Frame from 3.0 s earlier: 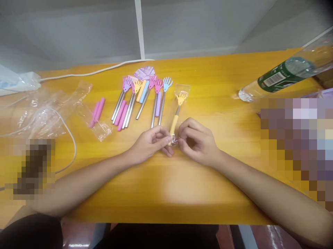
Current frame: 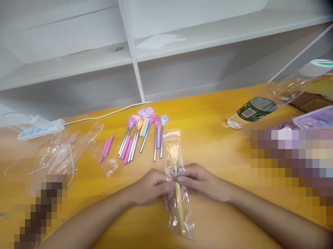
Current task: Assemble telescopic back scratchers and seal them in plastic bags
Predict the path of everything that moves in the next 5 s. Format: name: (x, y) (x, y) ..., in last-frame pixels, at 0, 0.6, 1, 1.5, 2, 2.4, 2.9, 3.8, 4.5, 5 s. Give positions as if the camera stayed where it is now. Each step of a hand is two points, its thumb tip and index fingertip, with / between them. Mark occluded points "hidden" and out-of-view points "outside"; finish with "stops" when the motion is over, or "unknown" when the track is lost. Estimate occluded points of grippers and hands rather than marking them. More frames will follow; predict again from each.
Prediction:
yellow back scratcher in clear bag: (177, 185) (174, 197) (172, 201) (172, 205) (172, 204) (172, 206) (175, 212) (178, 219) (177, 229) (175, 229)
small purple label card: hidden hidden hidden hidden (142, 113) (142, 110) (192, 147) (185, 165) (186, 169) (193, 157)
left hand: (180, 189)/(172, 204) (174, 172)/(172, 182) (168, 164)/(170, 168) (168, 164)/(168, 171) (170, 165)/(169, 172) (169, 166)/(168, 171) (168, 164)/(171, 166) (171, 167)/(176, 169) (173, 170)/(172, 182) (174, 172)/(168, 184)
right hand: (177, 179)/(178, 192) (175, 174)/(171, 176) (176, 168)/(179, 182) (153, 110)/(151, 110) (142, 118)/(144, 112) (144, 110)/(147, 112) (188, 144)/(191, 147) (174, 170)/(171, 166) (175, 170)/(173, 171) (179, 160)/(180, 163)

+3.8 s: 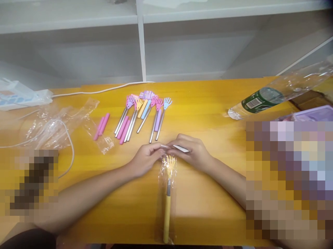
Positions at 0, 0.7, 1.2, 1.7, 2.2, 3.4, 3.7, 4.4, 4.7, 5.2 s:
yellow back scratcher in clear bag: (168, 193) (167, 200) (165, 200) (159, 200) (160, 197) (160, 192) stops
small purple label card: (181, 148) (181, 152) (189, 141) (186, 145) (190, 134) (172, 135) (169, 139) stops
left hand: (167, 149)/(171, 151) (168, 152)/(166, 163) (169, 153)/(162, 164) (166, 152)/(164, 144) (163, 153)/(171, 142) (160, 145)/(170, 138) (157, 143)/(169, 137) stops
right hand: (169, 151)/(167, 148) (170, 152)/(169, 152) (175, 143)/(176, 146) (173, 145)/(173, 147) (190, 130)/(184, 132) (180, 135)/(180, 135) (177, 138)/(177, 137) stops

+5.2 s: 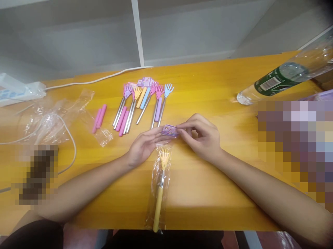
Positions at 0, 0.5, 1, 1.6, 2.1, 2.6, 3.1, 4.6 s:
small purple label card: (170, 131) (169, 132) (168, 134) (165, 138) (164, 139) (164, 139) (170, 135) (168, 136)
left hand: (157, 134)/(172, 129) (155, 134)/(169, 127) (156, 133)/(171, 127) (154, 133)/(170, 126) (154, 133)/(170, 126) (155, 132)/(171, 124) (167, 137)/(172, 131) (170, 140)/(171, 135)
right hand: (181, 129)/(177, 129) (179, 130)/(175, 130) (178, 133)/(174, 131) (176, 137)/(169, 135) (176, 139)/(165, 135) (174, 134)/(177, 120) (179, 126)/(180, 124) (173, 135)/(181, 137)

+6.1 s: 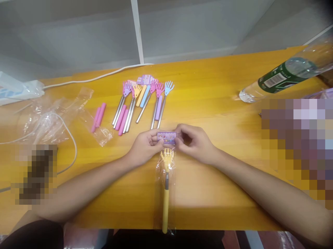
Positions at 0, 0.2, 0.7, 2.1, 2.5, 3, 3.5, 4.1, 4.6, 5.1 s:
yellow back scratcher in clear bag: (166, 181) (167, 181) (167, 181) (173, 142) (173, 136) hidden hidden hidden hidden hidden
small purple label card: (167, 138) (167, 139) (168, 139) (167, 103) (160, 99) hidden hidden hidden hidden hidden
blue-claw metal back scratcher: (164, 102) (164, 102) (164, 102) (164, 102) (164, 102) (164, 102) (164, 102) (164, 102) (163, 108) (184, 123)
left hand: (169, 144)/(170, 135) (169, 144)/(171, 136) (166, 139)/(171, 135) (172, 146)/(168, 140) (165, 138)/(167, 137) (165, 154)/(174, 146) (164, 156)/(174, 155) (165, 158)/(174, 163) (164, 159)/(174, 164) (162, 150)/(170, 157)
right hand: (175, 141)/(180, 142) (175, 140)/(180, 142) (175, 138)/(180, 142) (175, 134)/(175, 139) (171, 151)/(175, 145) unknown

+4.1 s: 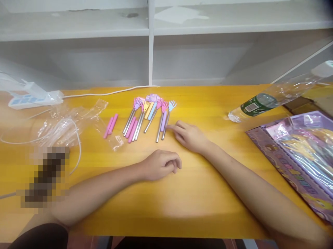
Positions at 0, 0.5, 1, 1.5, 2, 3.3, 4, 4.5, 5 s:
blue-claw metal back scratcher: (168, 118) (171, 121) (189, 133) (191, 136) (192, 137) (202, 136) (202, 134) (204, 136) (205, 136)
blue handle sleeve: (152, 111) (152, 111) (152, 111) (155, 106) (156, 112) (166, 142) (165, 142) (164, 145) (165, 146)
left hand: (170, 165)/(179, 170) (169, 166)/(179, 171) (169, 157)/(176, 163) (154, 108)/(155, 107) (153, 118)/(152, 117) (163, 145)/(166, 143) (162, 144)/(165, 143) (166, 148)/(170, 145) (166, 147)/(162, 150)
right hand: (176, 132)/(168, 127) (171, 140)/(167, 139) (169, 143)/(167, 143) (170, 140)/(168, 140) (170, 140)/(168, 140) (183, 137)/(182, 140) (183, 139)/(176, 135) (186, 143)/(176, 140) (184, 147)/(176, 146)

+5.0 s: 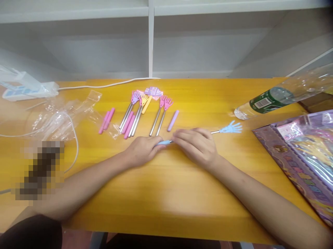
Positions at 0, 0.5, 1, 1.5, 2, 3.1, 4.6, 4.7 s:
blue-claw metal back scratcher: (206, 134) (203, 133) (201, 131) (204, 137) (199, 146) (195, 154) (188, 157) (188, 157)
blue handle sleeve: (163, 143) (160, 143) (160, 142) (160, 146) (162, 150) (166, 159) stops
left hand: (163, 145)/(160, 147) (164, 145)/(162, 146) (163, 143)/(164, 144) (163, 147)/(164, 149) (164, 152)/(164, 154) (171, 161)/(168, 167) stops
right hand: (183, 145)/(173, 144) (233, 112)/(217, 132) (226, 108)/(215, 132) (234, 116)/(215, 139) (210, 130)/(206, 150) (200, 138)/(200, 156) (189, 144)/(191, 160) (189, 143)/(191, 160)

